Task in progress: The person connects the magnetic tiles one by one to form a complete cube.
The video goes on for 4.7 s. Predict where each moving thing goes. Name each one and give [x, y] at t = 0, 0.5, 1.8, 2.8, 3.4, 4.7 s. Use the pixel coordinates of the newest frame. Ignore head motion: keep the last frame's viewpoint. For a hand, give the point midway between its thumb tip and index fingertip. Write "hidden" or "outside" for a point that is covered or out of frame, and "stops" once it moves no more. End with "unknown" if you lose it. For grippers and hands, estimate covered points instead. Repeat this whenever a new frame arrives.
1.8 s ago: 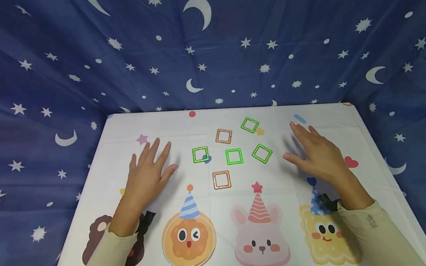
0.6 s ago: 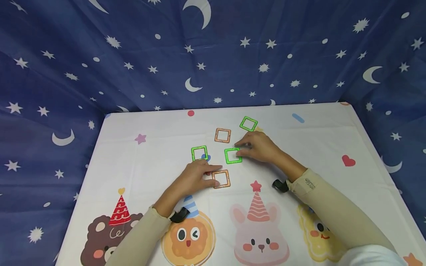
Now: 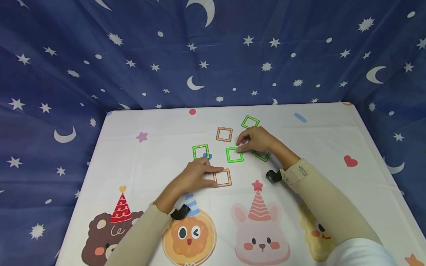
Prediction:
right hand: [237, 148] [237, 149] [240, 150] [243, 147] [239, 149] [236, 160]

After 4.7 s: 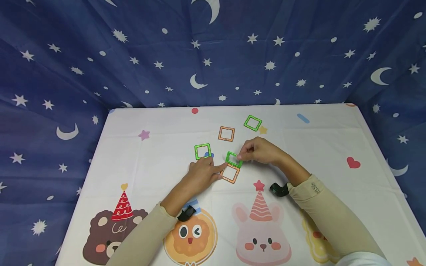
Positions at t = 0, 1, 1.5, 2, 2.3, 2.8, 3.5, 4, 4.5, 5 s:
green square magnetic tile: [234, 160] [234, 161] [233, 160] [231, 160] [228, 162] stops
right hand: [239, 160] [238, 162] [237, 159] [234, 159] [232, 161] [230, 159] [244, 146] [266, 145] [266, 148] [266, 149]

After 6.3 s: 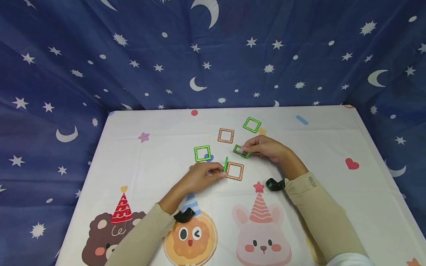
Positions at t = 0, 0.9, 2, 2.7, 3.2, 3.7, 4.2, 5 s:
green square magnetic tile: [226, 166] [226, 165] [226, 164] [226, 164] [227, 164] [226, 163] [225, 167] [227, 174]
green square magnetic tile: [242, 151] [238, 158] [236, 153] [236, 157] [236, 158] [235, 158] [232, 160] [230, 163]
left hand: [225, 175] [225, 175] [225, 175] [226, 175] [226, 175] [226, 174] [225, 159] [225, 164]
right hand: [242, 152] [238, 155] [238, 151] [238, 155] [239, 159] [238, 159] [237, 158] [234, 159]

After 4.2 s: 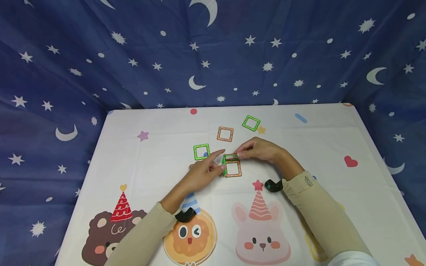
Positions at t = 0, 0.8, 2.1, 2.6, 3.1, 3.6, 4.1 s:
green square magnetic tile: [251, 123] [251, 123] [251, 123] [251, 123] [251, 124] [251, 127] [252, 144]
right hand: [236, 156] [234, 157] [241, 137] [255, 120] [255, 122] [256, 128] [254, 140]

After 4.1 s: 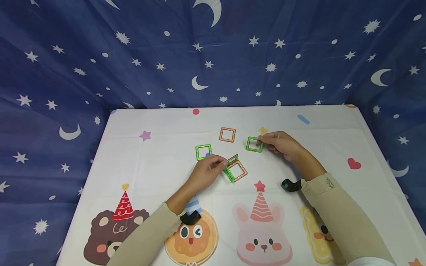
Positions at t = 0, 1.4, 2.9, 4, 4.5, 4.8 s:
green square magnetic tile: [255, 145] [242, 163] [241, 161] [238, 158] stops
right hand: [256, 140] [243, 169] [245, 162] [242, 157] [241, 150] [237, 135]

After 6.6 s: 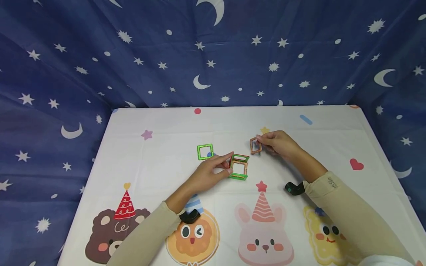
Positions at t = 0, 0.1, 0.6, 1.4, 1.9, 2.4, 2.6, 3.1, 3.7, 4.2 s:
orange square magnetic tile: [256, 146] [258, 151] [258, 166] [250, 168] stops
right hand: [256, 142] [257, 147] [257, 163] [250, 166] [247, 166] [247, 169] [245, 169] [246, 170] [245, 169] [248, 161]

